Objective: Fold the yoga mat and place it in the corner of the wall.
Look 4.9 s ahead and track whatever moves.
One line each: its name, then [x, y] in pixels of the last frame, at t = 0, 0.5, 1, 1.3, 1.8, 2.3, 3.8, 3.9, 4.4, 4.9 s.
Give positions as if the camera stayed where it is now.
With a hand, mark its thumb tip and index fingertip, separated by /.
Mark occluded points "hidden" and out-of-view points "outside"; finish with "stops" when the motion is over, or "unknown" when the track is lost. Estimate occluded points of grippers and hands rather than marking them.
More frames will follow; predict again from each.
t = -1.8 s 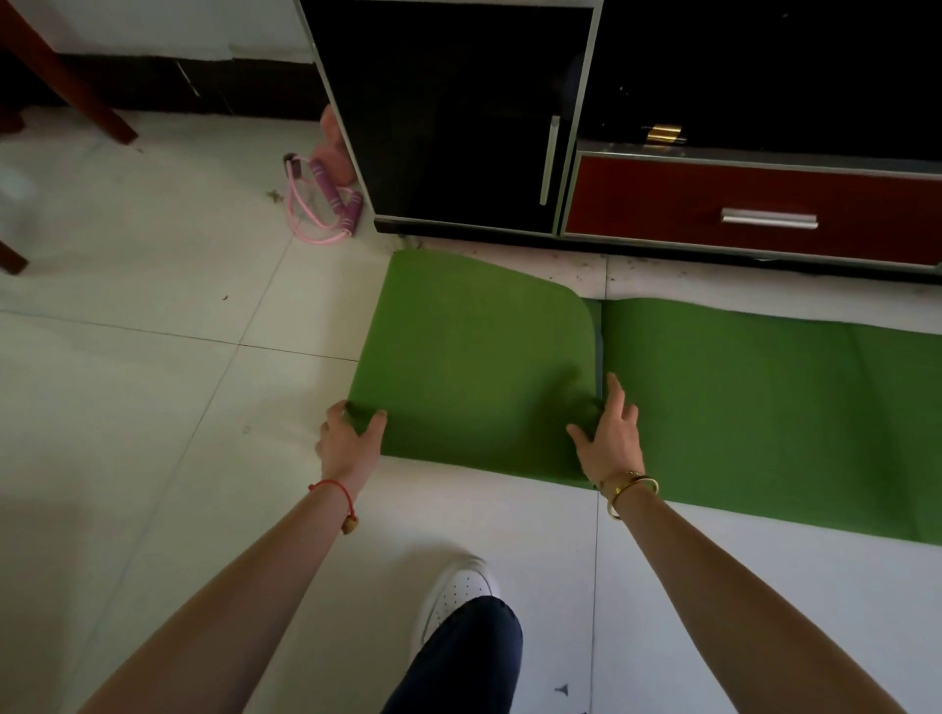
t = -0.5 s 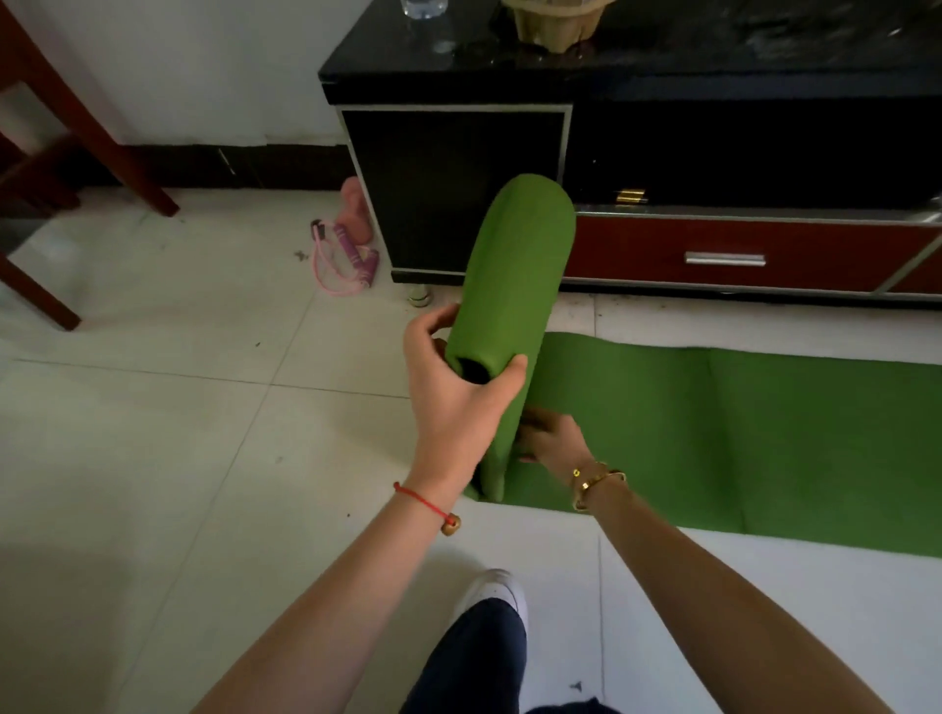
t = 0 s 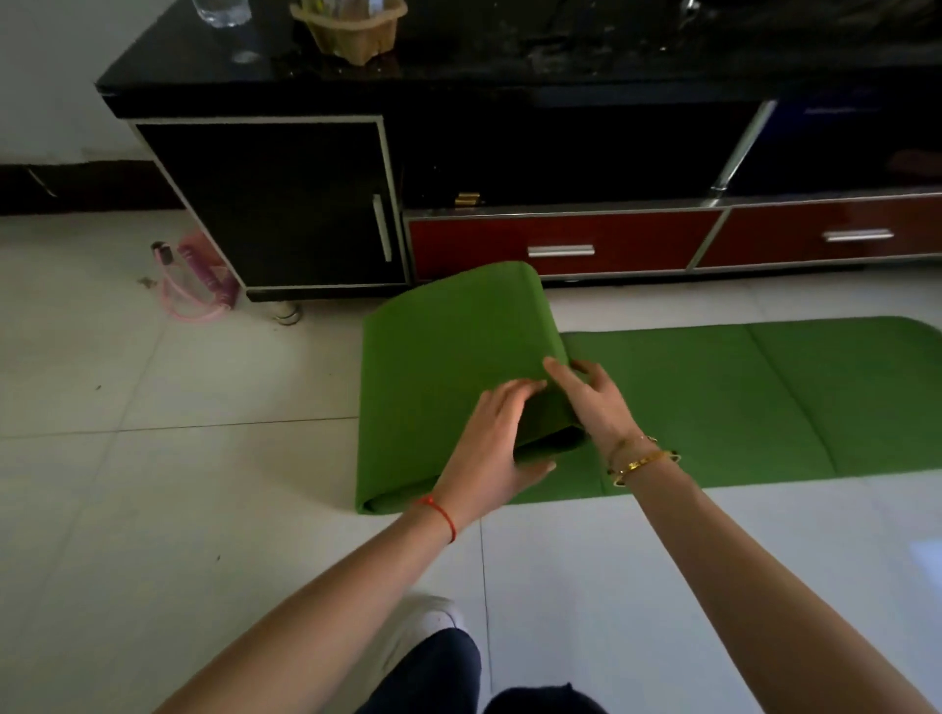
green yoga mat: [567, 397] [563, 410] [546, 405] [468, 404] [431, 421] [528, 419] [414, 402] [394, 402] [464, 374] [552, 410]
left hand: [557, 459]/[540, 384] [390, 480]/[344, 465] [381, 464]/[374, 474] [277, 432]/[256, 428] [341, 404]/[281, 391] [558, 493]/[536, 425] [318, 415]/[279, 416] [305, 406]/[267, 401] [493, 413]/[407, 355] [588, 483]/[573, 421]
right hand: [545, 361]/[560, 367] [570, 438]/[592, 419] [573, 446]/[585, 406] [478, 460]/[497, 424] [403, 451]/[401, 433] [553, 396]/[582, 380] [472, 470]/[493, 432] [440, 473]/[462, 436] [502, 423]/[495, 411] [653, 410]/[668, 403]

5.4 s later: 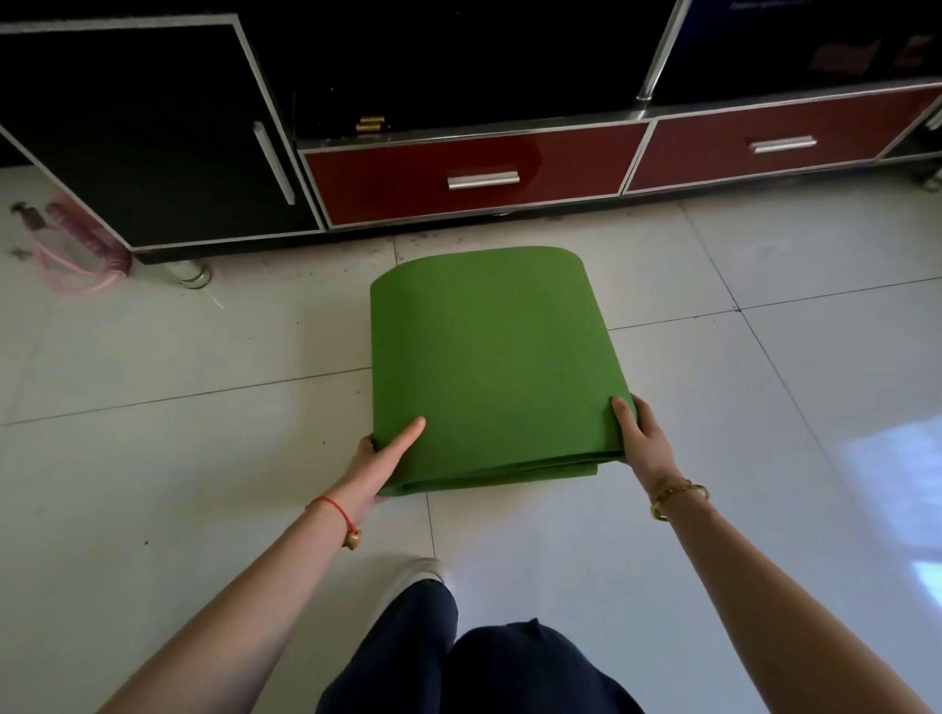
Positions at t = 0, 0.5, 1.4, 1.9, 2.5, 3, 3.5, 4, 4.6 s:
green yoga mat: [495, 368] [432, 385] [427, 387] [375, 319] [372, 363] [383, 412] stops
left hand: [427, 421]/[401, 434] [348, 446]/[325, 451] [339, 387]/[325, 408] [275, 366]/[240, 348] [280, 416]/[244, 383] [294, 412]/[273, 427] [298, 415]/[274, 428] [295, 413]/[283, 428] [286, 415]/[279, 428]
right hand: [616, 396]/[617, 392] [545, 422]/[556, 417] [518, 350]/[506, 388] [495, 328]/[490, 317] [494, 343]/[472, 355] [485, 370]/[485, 391] [464, 373]/[487, 385] [474, 379]/[486, 418] [488, 378]/[495, 407]

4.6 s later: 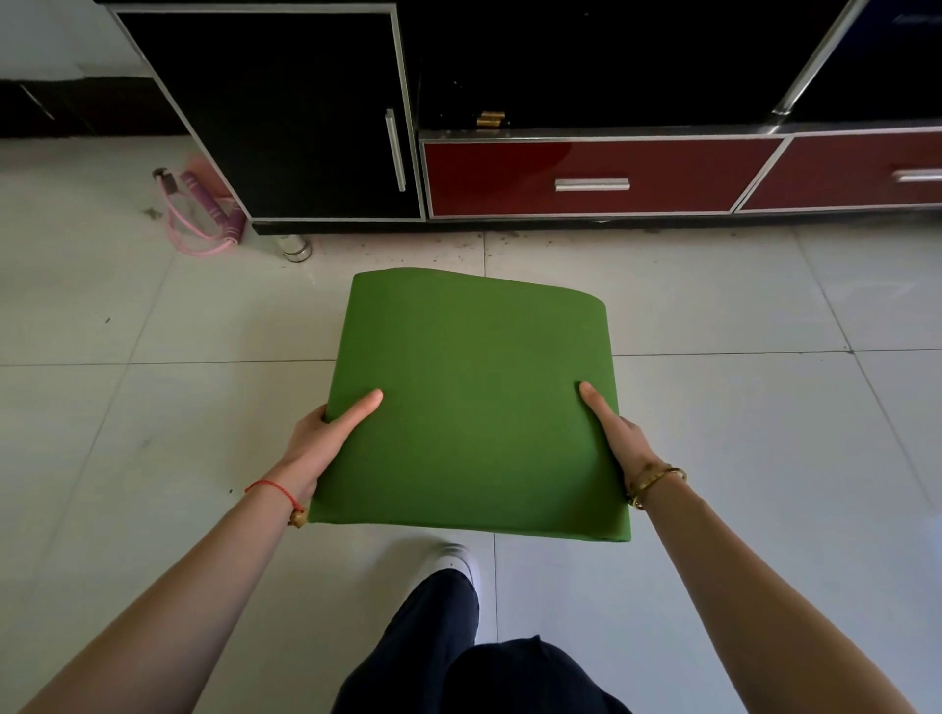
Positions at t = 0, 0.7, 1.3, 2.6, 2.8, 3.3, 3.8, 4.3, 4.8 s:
green yoga mat: [474, 405] [399, 41] hidden hidden hidden hidden outside outside [8, 141]
left hand: [381, 394]/[367, 406] outside/[71, 90] unknown
right hand: [579, 387]/[577, 417] outside/[730, 104] unknown

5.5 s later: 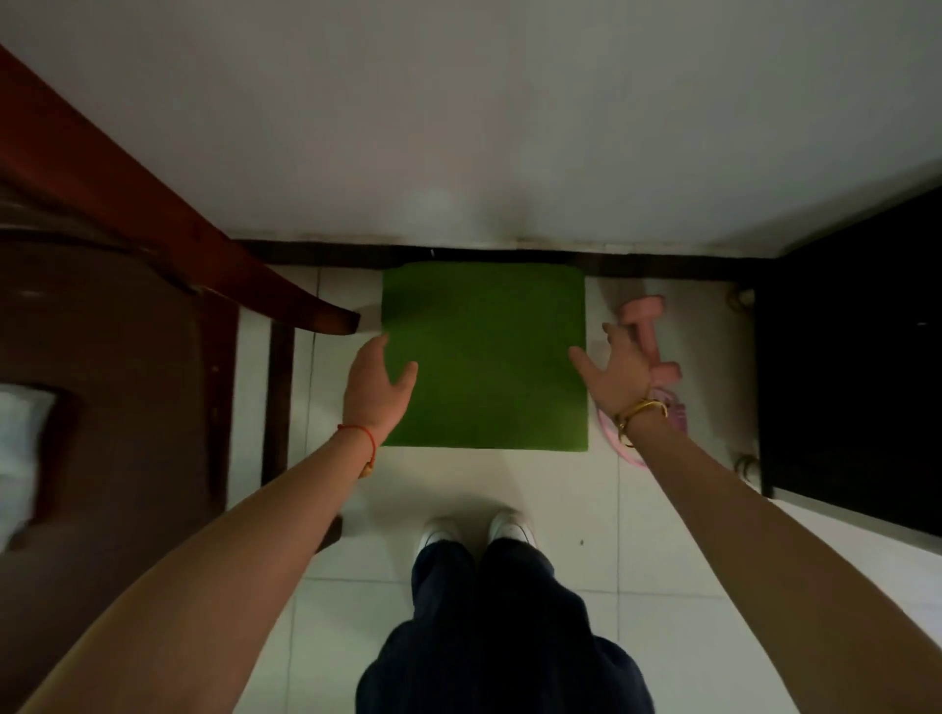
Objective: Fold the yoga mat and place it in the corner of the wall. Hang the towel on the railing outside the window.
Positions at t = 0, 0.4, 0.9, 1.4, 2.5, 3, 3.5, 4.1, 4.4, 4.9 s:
left hand: [418, 362]/[389, 332] [288, 304]/[223, 139] unknown
right hand: [568, 350]/[603, 328] [906, 263]/[825, 221] unknown

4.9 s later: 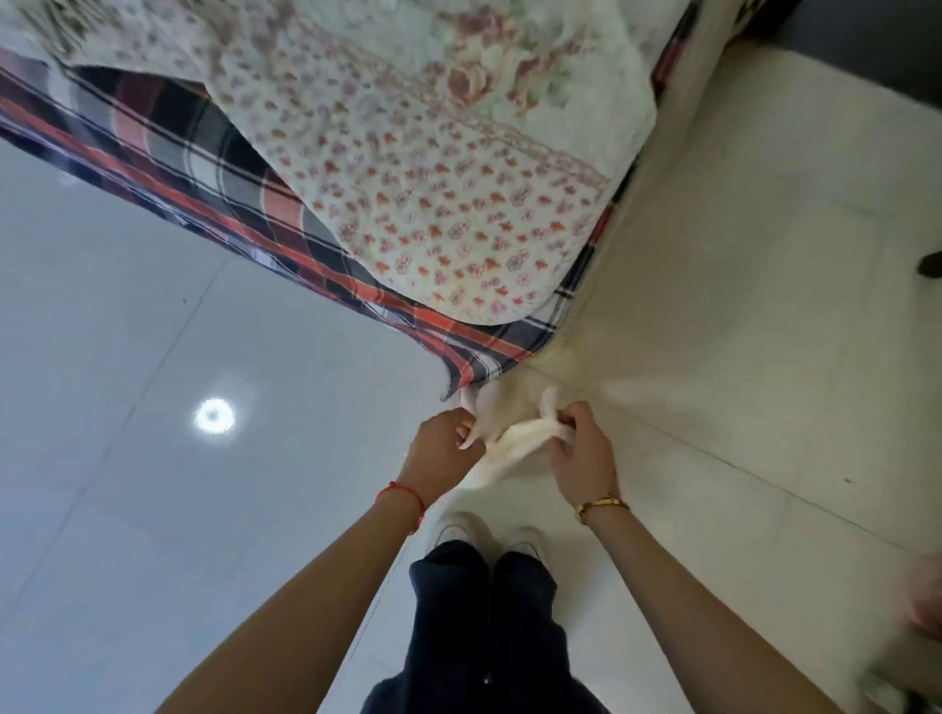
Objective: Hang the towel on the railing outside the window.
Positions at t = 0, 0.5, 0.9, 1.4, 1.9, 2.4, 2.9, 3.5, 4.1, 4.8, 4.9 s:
cream towel: [512, 431] outside hidden hidden hidden hidden hidden hidden hidden hidden hidden

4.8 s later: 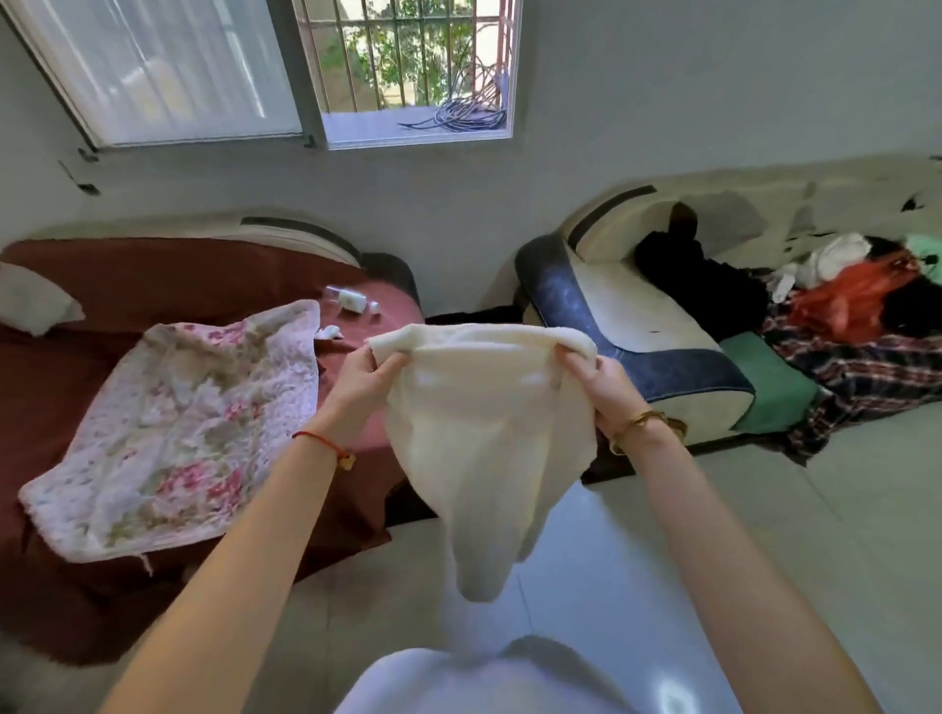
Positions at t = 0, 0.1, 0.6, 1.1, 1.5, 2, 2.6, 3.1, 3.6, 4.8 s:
cream towel: [486, 439] [493, 399] [504, 265] [479, 175] [469, 132] [452, 64] outside outside outside outside
left hand: [409, 354]/[413, 348] [405, 323]/[418, 315] [427, 195]/[430, 218] [422, 111]/[430, 126] [411, 66]/[419, 72] outside outside outside outside outside
right hand: [559, 348]/[552, 361] [562, 321]/[561, 337] [557, 199]/[561, 223] [526, 121]/[528, 132] [501, 77]/[503, 78] [473, 0]/[474, 1] outside outside outside outside

